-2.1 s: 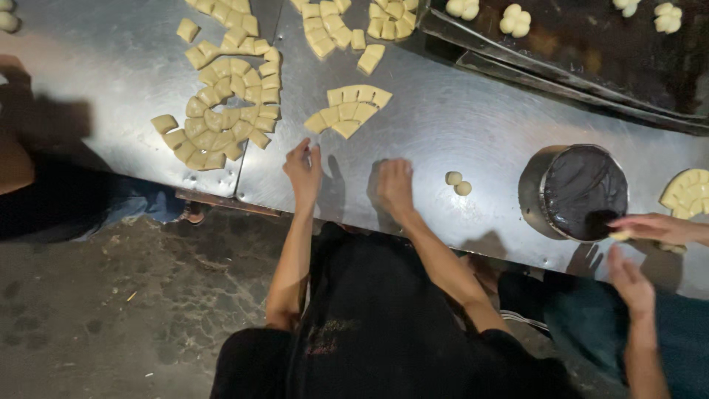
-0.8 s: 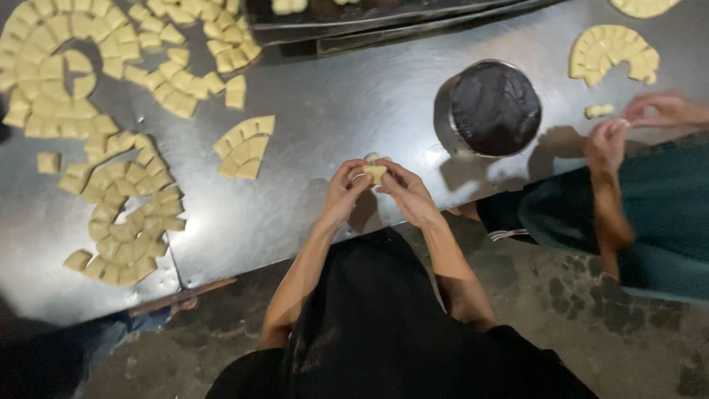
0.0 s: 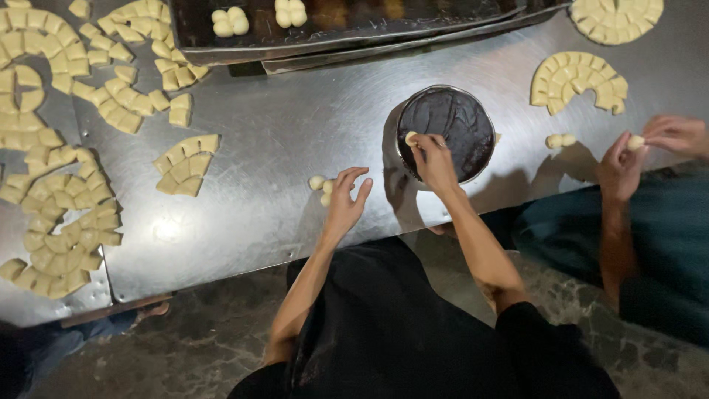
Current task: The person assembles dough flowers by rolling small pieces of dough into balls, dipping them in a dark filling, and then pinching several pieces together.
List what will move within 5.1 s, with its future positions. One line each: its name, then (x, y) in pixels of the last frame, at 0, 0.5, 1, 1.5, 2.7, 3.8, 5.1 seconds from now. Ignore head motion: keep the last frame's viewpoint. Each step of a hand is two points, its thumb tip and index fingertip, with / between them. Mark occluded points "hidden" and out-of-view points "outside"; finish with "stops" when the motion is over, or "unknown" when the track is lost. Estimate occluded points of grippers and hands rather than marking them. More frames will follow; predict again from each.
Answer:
small dough piece: (411, 139) (395, 158) (321, 176) (222, 206) hidden (279, 223) hidden
left hand: (371, 183)/(368, 170) (361, 174)/(361, 158) (297, 176)/(302, 152) (233, 208)/(237, 186) (179, 248)/(169, 231) (290, 229)/(274, 208) (293, 183)/(291, 163)
right hand: (414, 147)/(414, 138) (406, 153)/(400, 149) (335, 186)/(330, 166) (233, 212)/(219, 198) (252, 227)/(243, 218) (344, 209)/(345, 205) (298, 180)/(291, 163)

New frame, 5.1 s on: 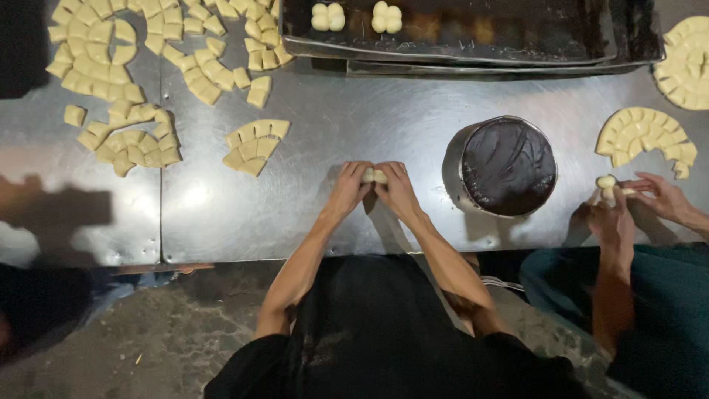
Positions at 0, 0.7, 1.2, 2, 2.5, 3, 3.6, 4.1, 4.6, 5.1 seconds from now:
four-ball dough flower: (374, 175) (431, 70) (470, 23) stops
small dough piece: (234, 160) (234, 160) (234, 160) (223, 140) (417, 170) (480, 192) (462, 194) (426, 178) (392, 176) (379, 183)
left hand: (369, 187)/(372, 167) (431, 78)/(435, 64) (488, 22)/outside (221, 141)/(210, 138) (415, 178)/(409, 162) (472, 203)/(471, 188) (461, 189)/(462, 173) (427, 194)/(431, 169) (394, 188)/(393, 173) (334, 191)/(323, 176)
right hand: (378, 185)/(375, 169) (425, 164)/(421, 153) (428, 167)/(421, 158) (358, 196)/(352, 186) (424, 179)/(421, 165) (497, 193)/(495, 184) (487, 192)/(481, 185) (442, 190)/(438, 181) (402, 184)/(401, 172) (390, 201)/(385, 196)

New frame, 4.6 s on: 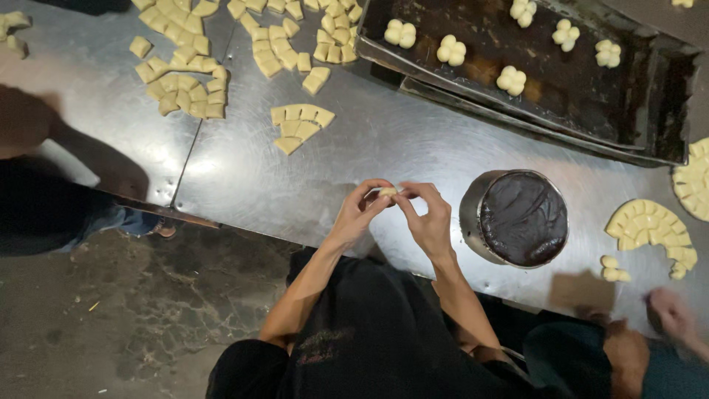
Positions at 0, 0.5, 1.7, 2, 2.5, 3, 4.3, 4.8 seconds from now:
small dough piece: (388, 192) (378, 203) stops
small dough piece: hidden (263, 106) (202, 142) (165, 203) (430, 221) (497, 222) (364, 206) (303, 198)
left hand: (386, 200)/(390, 186) (329, 185)/(323, 168) (205, 151)/(203, 141) (176, 204)/(169, 197) (415, 219)/(414, 211) (444, 241)/(446, 226) (363, 213)/(371, 189) (318, 204)/(316, 186)
right hand: (396, 197)/(399, 186) (378, 214)/(375, 207) (375, 187)/(376, 182) (357, 190)/(359, 182) (429, 228)/(426, 217) (487, 226)/(488, 219) (377, 208)/(378, 198) (322, 200)/(323, 191)

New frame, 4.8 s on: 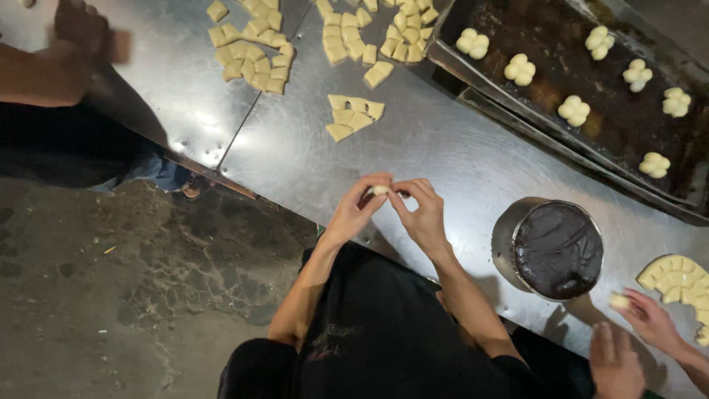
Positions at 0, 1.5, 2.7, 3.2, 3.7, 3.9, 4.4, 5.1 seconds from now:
small dough piece: (379, 190) (397, 224) (456, 230) stops
small dough piece: (338, 132) (353, 172) (544, 265) (512, 256) (477, 220) (462, 221) (410, 199) (413, 195)
left hand: (385, 198)/(386, 180) (351, 174)/(351, 164) (503, 265)/(506, 254) (495, 252)/(503, 238) (458, 217)/(471, 197) (446, 228)/(458, 205) (406, 205)/(413, 193) (407, 201)/(412, 186)
right hand: (389, 195)/(393, 186) (393, 225)/(404, 215) (539, 268)/(541, 262) (523, 262)/(521, 255) (480, 238)/(487, 221) (459, 227)/(468, 213) (417, 208)/(421, 196) (420, 202)/(424, 191)

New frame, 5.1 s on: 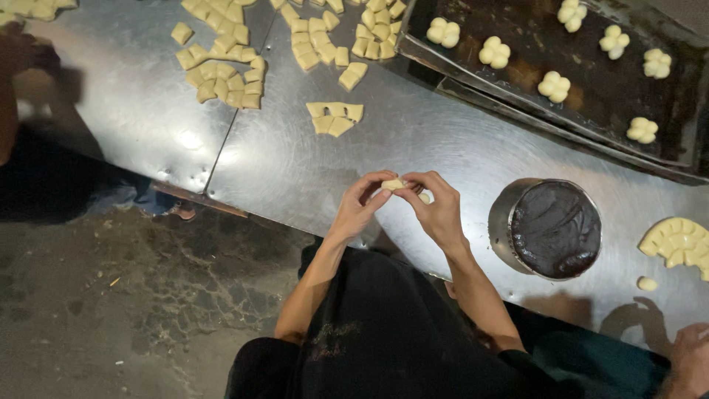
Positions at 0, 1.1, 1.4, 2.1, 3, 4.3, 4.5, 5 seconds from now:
small dough piece: (392, 184) hidden hidden hidden (454, 237) stops
small dough piece: (315, 109) (315, 109) (315, 109) (343, 112) (383, 210) (602, 264) (582, 268) (543, 242)
left hand: (387, 191)/(391, 176) (531, 334)/(545, 335) (504, 336)/(519, 339) (342, 115)/(338, 105) (362, 215)/(359, 201) (510, 254)/(514, 236) (497, 238)/(501, 222) (461, 235)/(474, 218)
right hand: (398, 190)/(400, 179) (376, 214)/(375, 203) (396, 205)/(397, 198) (381, 219)/(391, 210) (420, 243)/(417, 227) (539, 248)/(533, 240) (532, 251)/(524, 243) (475, 233)/(482, 221)

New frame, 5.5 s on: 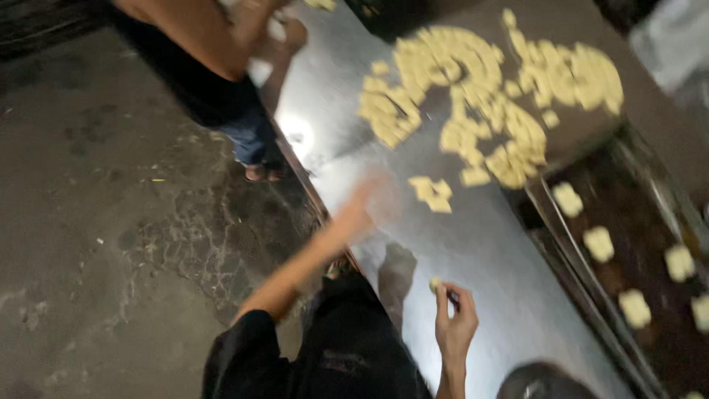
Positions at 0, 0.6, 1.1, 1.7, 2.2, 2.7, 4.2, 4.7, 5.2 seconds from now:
small dough piece: (436, 285) (416, 252) (450, 264) (418, 261) hidden hidden hidden hidden hidden
four-ball dough flower: hidden hidden hidden hidden hidden hidden (490, 320) (512, 304) (658, 182)
left hand: (381, 207)/(378, 181) (386, 204)/(386, 184) (443, 265)/(456, 259) (399, 249)/(405, 237) (414, 244)/(420, 234) (444, 284)/(456, 277) (473, 321)/(496, 313) (509, 321)/(527, 288) (658, 187)/(669, 182)
right hand: (439, 285)/(443, 282) (422, 259)/(426, 254) (449, 272)/(461, 266) (424, 266)/(425, 259) (417, 275)/(424, 266) (458, 293)/(467, 290) (484, 330)/(499, 321) (512, 335)/(524, 329) (522, 334)/(524, 332)

